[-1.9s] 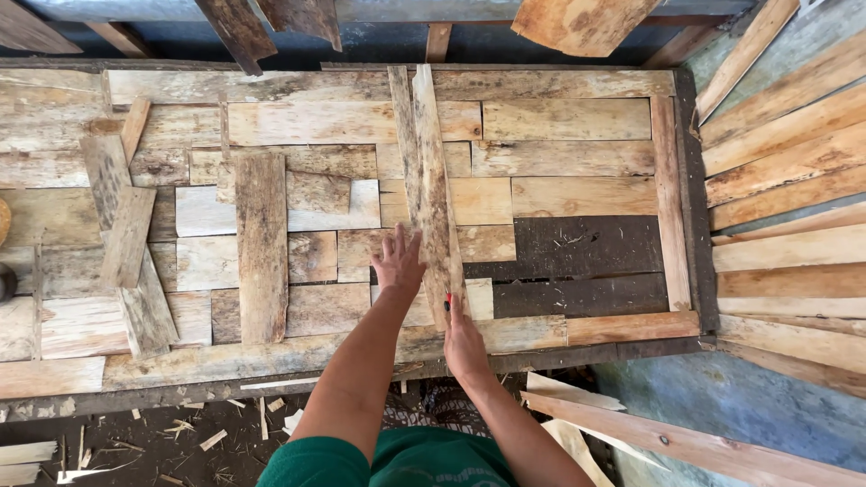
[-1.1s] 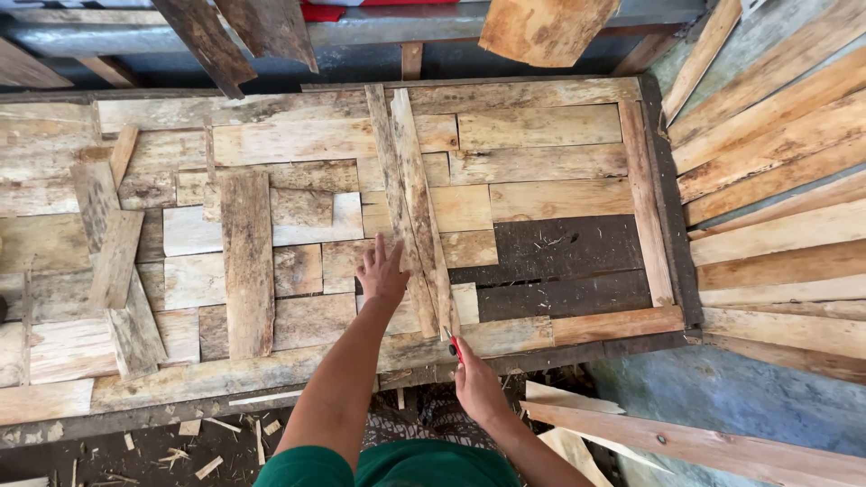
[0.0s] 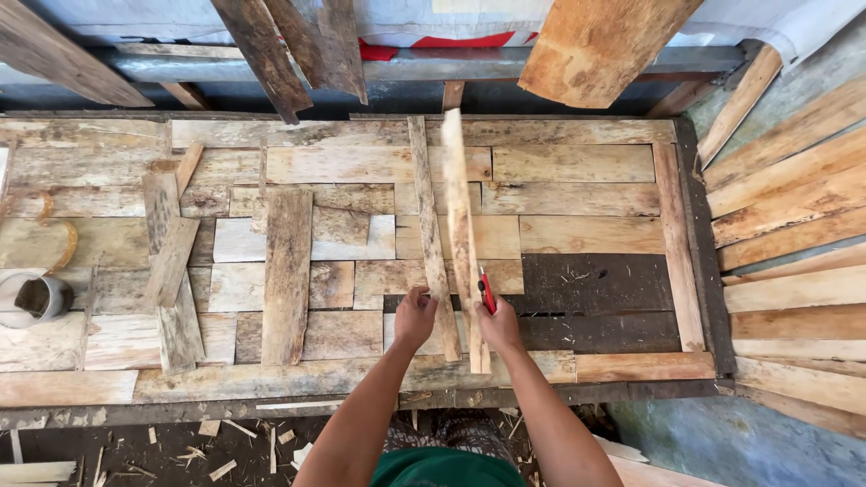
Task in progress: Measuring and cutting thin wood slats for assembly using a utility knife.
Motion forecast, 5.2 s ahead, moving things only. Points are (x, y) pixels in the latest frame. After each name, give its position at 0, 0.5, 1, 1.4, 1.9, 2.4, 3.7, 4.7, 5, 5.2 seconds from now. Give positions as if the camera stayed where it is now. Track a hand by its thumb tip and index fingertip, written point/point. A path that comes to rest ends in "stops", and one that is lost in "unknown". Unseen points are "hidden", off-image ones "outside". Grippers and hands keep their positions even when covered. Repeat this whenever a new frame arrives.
red utility knife: (486, 292) (441, 281) (457, 275) (514, 311) (536, 303) (505, 298) (438, 267) (411, 270) (463, 268) (502, 282)
narrow speckled wood slat: (430, 238) (431, 233) (429, 244) (458, 302) (501, 303) (518, 300) stops
long wood slat with pale tip: (461, 241) (325, 254) (308, 257) stops
left hand: (436, 298)/(427, 290) (334, 294)/(324, 285) (348, 292)/(335, 271) (410, 318)/(415, 283) (445, 317)/(446, 293) (453, 314)/(455, 292) (449, 316)/(428, 277) stops
right hand: (475, 302)/(480, 308) (421, 296)/(440, 291) (451, 297)/(466, 283) (518, 331)/(521, 309) (538, 320)/(545, 297) (514, 312)/(514, 296) (448, 277)/(445, 261) (421, 276)/(419, 266) (461, 274)/(464, 266) (496, 299)/(506, 280)

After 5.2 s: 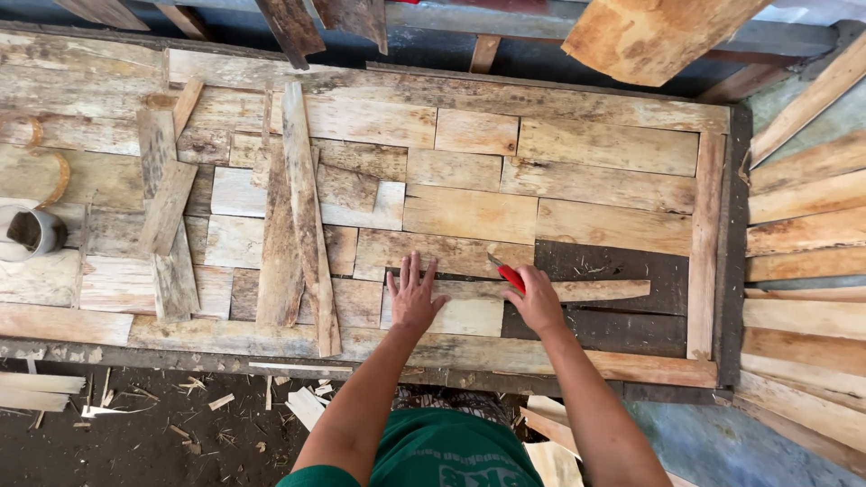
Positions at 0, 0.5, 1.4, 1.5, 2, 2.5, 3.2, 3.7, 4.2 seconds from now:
red utility knife: (510, 275) (510, 288) (523, 288) (524, 288) (554, 289) (563, 306) (548, 308) stops
left hand: (448, 298)/(434, 257) (449, 298)/(431, 259) (449, 296)/(433, 260) (449, 295)/(433, 260) (451, 297)/(434, 261) (506, 321)/(515, 288) (514, 320)/(523, 286) (513, 321)/(530, 291) (510, 318)/(529, 291)
right hand: (502, 291)/(515, 273) (512, 307)/(519, 283) (520, 305)/(532, 283) (520, 305)/(532, 284) (540, 297)/(558, 287) (560, 320)/(567, 302) (545, 331)/(559, 301) stops

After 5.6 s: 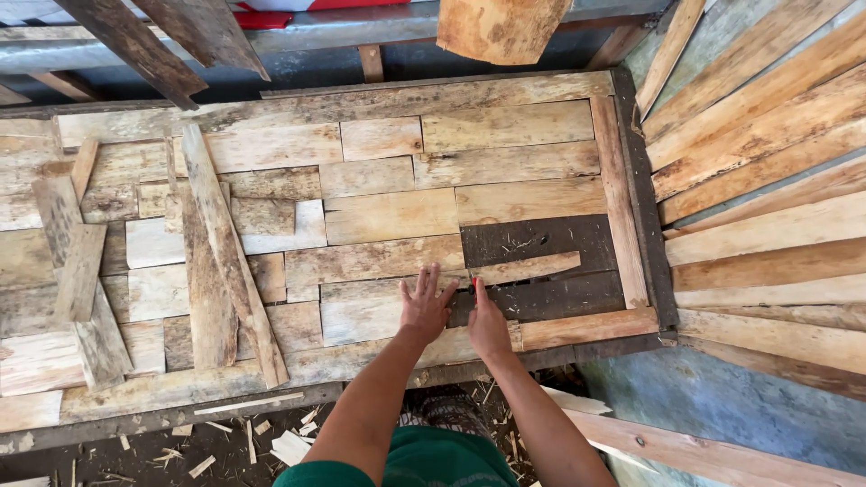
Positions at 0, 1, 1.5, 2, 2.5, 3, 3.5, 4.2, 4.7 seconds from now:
red utility knife: (474, 281) (472, 292) (497, 283) (486, 250) (499, 244) (430, 254) (465, 268) (471, 275) (470, 274)
narrow speckled wood slat: (452, 280) (451, 281) (450, 280) (436, 282) (391, 291) (380, 288) (387, 294) stops
short wood slat piece: hidden hidden hidden (527, 271) (535, 281) (420, 281) (268, 244) (265, 260) (265, 260)
left hand: (448, 311)/(456, 279) (448, 310)/(455, 279) (444, 309)/(454, 280) (443, 308)/(454, 280) (449, 305)/(452, 283) (409, 295)/(412, 291) (258, 252)/(249, 234) (346, 326)/(350, 302) (350, 325)/(354, 302)
right hand: (474, 310)/(483, 276) (470, 326)/(479, 289) (492, 296)/(501, 292) (493, 265)/(500, 256) (501, 260)/(509, 257) (418, 269)/(427, 268) (452, 274)/(459, 274) (460, 282)/(472, 281) (459, 283)/(470, 281)

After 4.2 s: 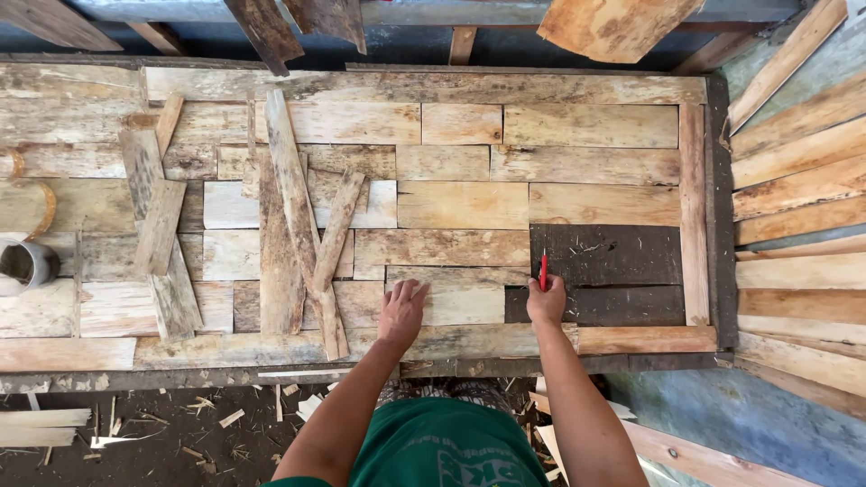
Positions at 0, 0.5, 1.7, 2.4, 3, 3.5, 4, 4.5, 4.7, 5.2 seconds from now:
red utility knife: (543, 271) (542, 270) (542, 270) (546, 269) (556, 274) (536, 283) (485, 248) (468, 233) stops
narrow speckled wood slat: (457, 276) (460, 277) (463, 276) (464, 276) (470, 279) (472, 230) (448, 190) stops
left hand: (419, 307)/(426, 285) (423, 307)/(429, 285) (425, 307)/(432, 285) (424, 308)/(432, 286) (440, 300)/(435, 291) (494, 276)/(486, 268) (446, 235)/(443, 223) (449, 246)/(448, 221) stops
right hand: (531, 276)/(542, 277) (530, 277)/(540, 276) (533, 277)/(540, 276) (535, 277)/(541, 276) (543, 281)/(544, 275) (519, 287)/(523, 284) (474, 257)/(474, 259) (472, 254)/(480, 220) stops

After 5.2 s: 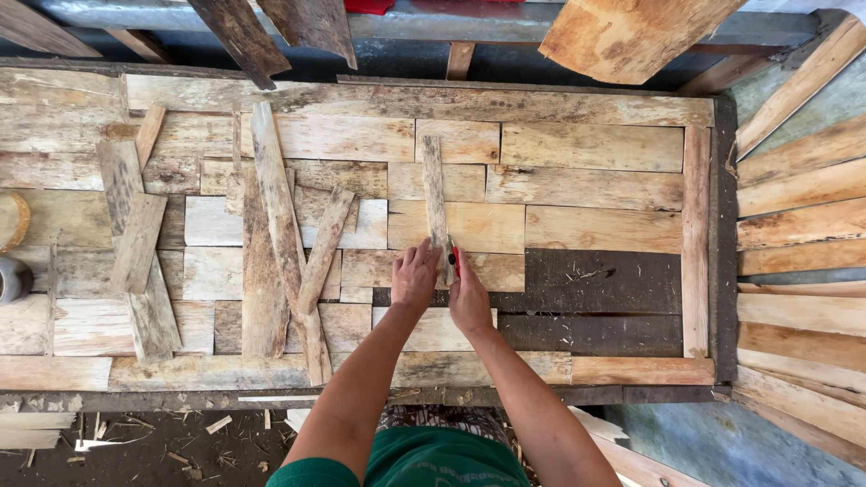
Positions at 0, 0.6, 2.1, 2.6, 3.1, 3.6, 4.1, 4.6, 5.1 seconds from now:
red utility knife: (455, 258) (454, 259) (448, 267) (448, 270) (450, 278) (452, 285) (452, 285) (458, 304) (446, 250)
right hand: (457, 282)/(465, 244) (455, 281)/(463, 244) (449, 295)/(458, 258) (449, 301)/(459, 262) (449, 309)/(460, 272) (451, 320)/(462, 281) (450, 322)/(461, 284) (459, 331)/(470, 297) (444, 260)/(451, 253)

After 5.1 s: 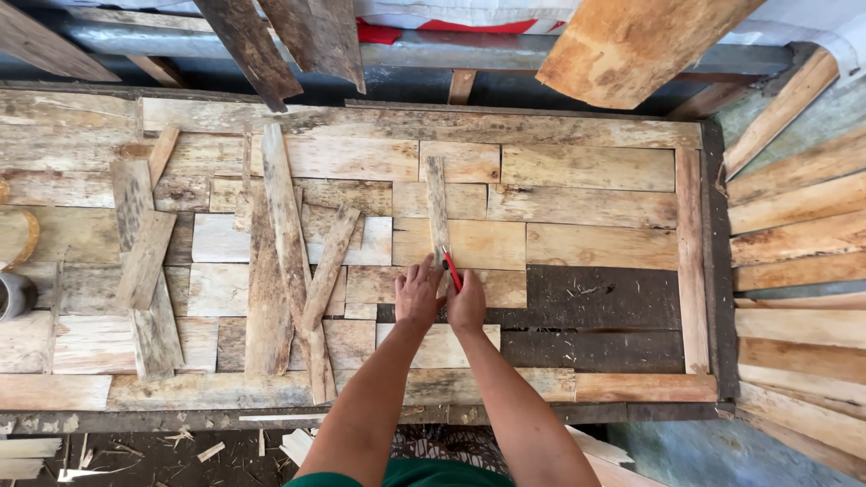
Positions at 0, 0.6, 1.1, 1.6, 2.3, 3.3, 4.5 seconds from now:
red utility knife: (452, 272) (512, 313) (520, 321) (456, 281) (454, 288) (502, 321) (488, 328)
narrow speckled wood slat: (438, 225) (442, 230) (442, 230) (440, 232) (426, 246) (450, 320) (456, 322)
left hand: (444, 299)/(441, 265) (444, 293)/(437, 262) (444, 315)/(442, 306) (422, 296)/(423, 283) (407, 289)/(402, 283) (433, 346)/(439, 323) (450, 343)/(439, 341)
right hand: (450, 282)/(457, 275) (508, 318)/(514, 312) (529, 337)/(531, 324) (447, 297)/(465, 286) (448, 306)/(467, 292) (508, 337)/(512, 320) (494, 340)/(498, 324)

